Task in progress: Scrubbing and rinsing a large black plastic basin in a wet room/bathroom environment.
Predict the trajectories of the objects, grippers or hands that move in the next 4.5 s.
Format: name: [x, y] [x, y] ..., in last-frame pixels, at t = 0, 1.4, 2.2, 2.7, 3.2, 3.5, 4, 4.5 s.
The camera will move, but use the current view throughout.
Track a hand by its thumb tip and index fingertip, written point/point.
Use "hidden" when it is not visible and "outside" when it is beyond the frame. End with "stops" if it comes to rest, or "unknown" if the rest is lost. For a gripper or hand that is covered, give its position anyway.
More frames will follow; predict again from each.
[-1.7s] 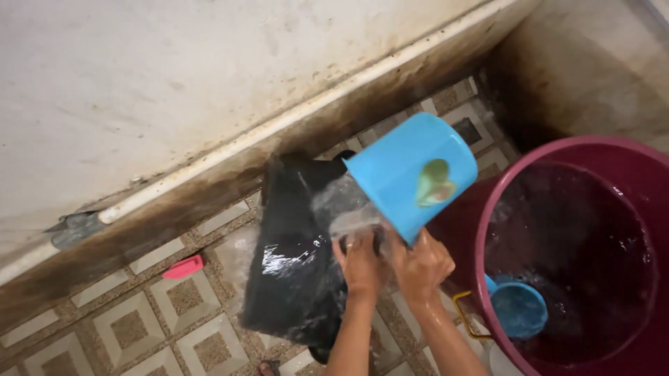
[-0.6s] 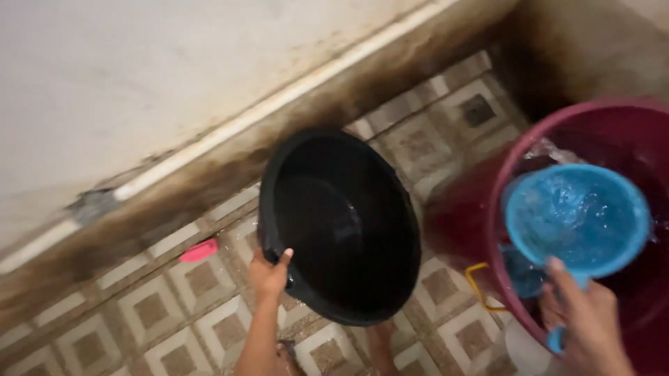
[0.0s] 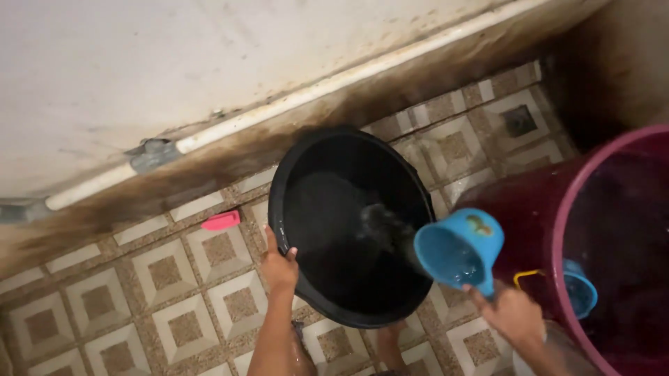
large black plastic basin: [350, 228] [367, 198] [387, 190] [383, 196] [387, 196] [389, 204] [353, 244] [316, 214]
blue water dipper with heart sticker: [460, 249] [621, 218] [489, 269] [638, 261] [606, 249] [609, 228] [438, 152] [358, 205]
left hand: [295, 250]/[264, 224] [365, 201]/[352, 160] [387, 192]/[386, 150] [388, 194]/[392, 153] [391, 195]/[395, 155] [393, 195]/[392, 154] [380, 210]/[366, 195] [309, 197]/[299, 190]
right hand: [466, 289]/[487, 293] [611, 243]/[589, 263] [504, 304]/[508, 306] [580, 294]/[602, 308] [585, 267]/[565, 281] [559, 254]/[548, 262] [424, 207]/[439, 211] [356, 257]/[376, 244]

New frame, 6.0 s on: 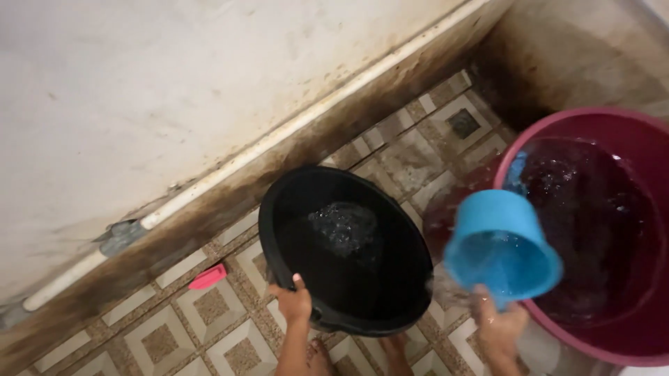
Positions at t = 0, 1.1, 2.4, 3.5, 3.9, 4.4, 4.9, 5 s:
large black plastic basin: [345, 251] [344, 257] outside hidden hidden hidden hidden hidden
blue water dipper with heart sticker: [501, 247] [540, 224] [540, 224] hidden hidden hidden hidden hidden
left hand: [298, 273]/[271, 281] [307, 290]/[290, 302] unknown
right hand: [481, 288]/[485, 290] [487, 258]/[515, 247] outside unknown

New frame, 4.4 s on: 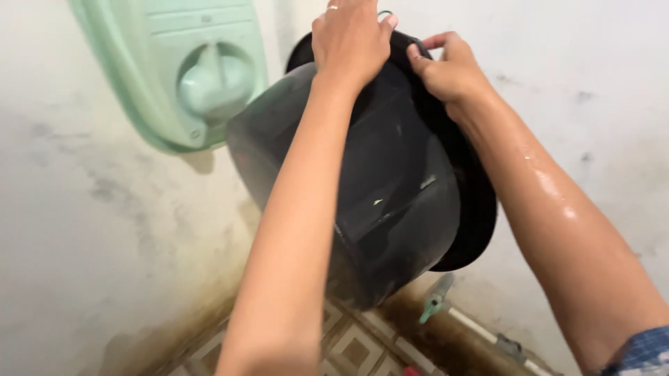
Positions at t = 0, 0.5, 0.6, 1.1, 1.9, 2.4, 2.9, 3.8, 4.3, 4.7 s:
large black plastic basin: [366, 172] [366, 170] [366, 167] [378, 146] [399, 103] [389, 65] [433, 37] [421, 3] [416, 10] [410, 15]
left hand: [389, 15]/outside outside outside outside outside outside outside outside outside outside
right hand: [408, 48]/[424, 45] [414, 40]/[421, 39] [412, 41]/[420, 37] [408, 35]/[409, 11] outside outside outside outside outside outside

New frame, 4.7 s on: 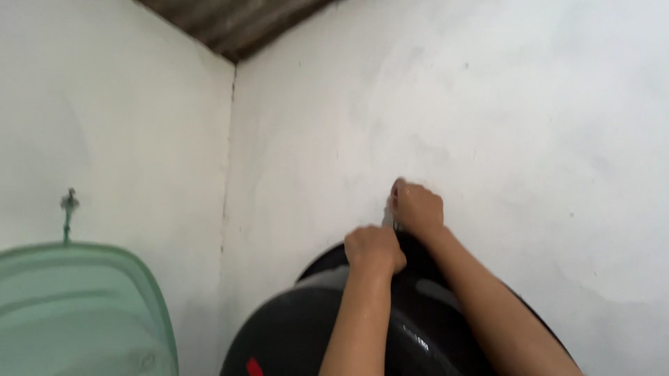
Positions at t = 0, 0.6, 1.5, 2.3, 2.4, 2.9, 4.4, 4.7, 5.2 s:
large black plastic basin: [392, 313] outside outside hidden hidden hidden hidden hidden hidden
left hand: [392, 259]/[384, 259] [447, 266]/[437, 233] unknown
right hand: [393, 204]/[398, 195] [449, 265]/[456, 208] unknown

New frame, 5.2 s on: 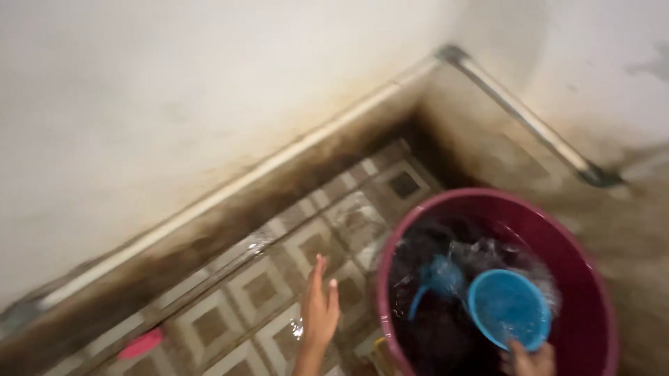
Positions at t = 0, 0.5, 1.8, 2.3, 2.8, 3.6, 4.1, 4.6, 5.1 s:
blue water dipper with heart sticker: [509, 309] outside hidden hidden hidden hidden outside outside outside
left hand: [331, 278]/[314, 254] outside outside outside outside outside outside outside outside
right hand: [506, 336]/[512, 335] outside outside outside outside outside outside outside outside

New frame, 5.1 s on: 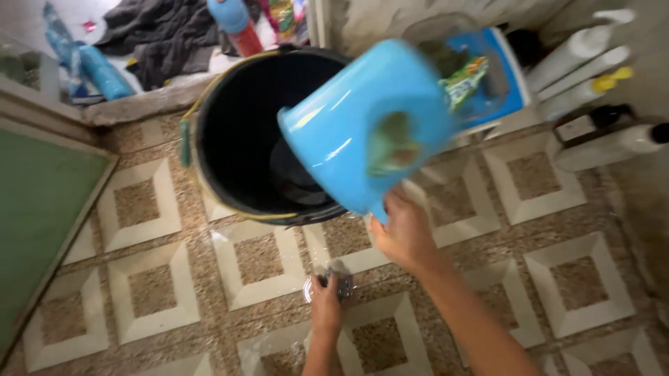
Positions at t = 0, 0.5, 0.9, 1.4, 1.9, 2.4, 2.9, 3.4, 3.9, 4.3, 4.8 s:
blue water dipper with heart sticker: [368, 127] [411, 236] [529, 267] [618, 286] [265, 225] outside outside outside outside hidden hidden
steel wool scourer: [337, 281] [340, 282] [415, 285] [421, 336] outside outside outside outside hidden hidden hidden
small black bucket with handle: [274, 136] [418, 194] [561, 243] [596, 252] stops
left hand: [340, 300]/[338, 273] [343, 294]/[320, 264] [396, 294]/[377, 259] [397, 330]/[374, 288] outside outside outside outside outside outside outside
right hand: [375, 213]/[374, 200] [470, 279]/[458, 257] [540, 331]/[553, 320] [538, 318]/[558, 337] [299, 343]/[321, 300] outside outside outside outside unknown

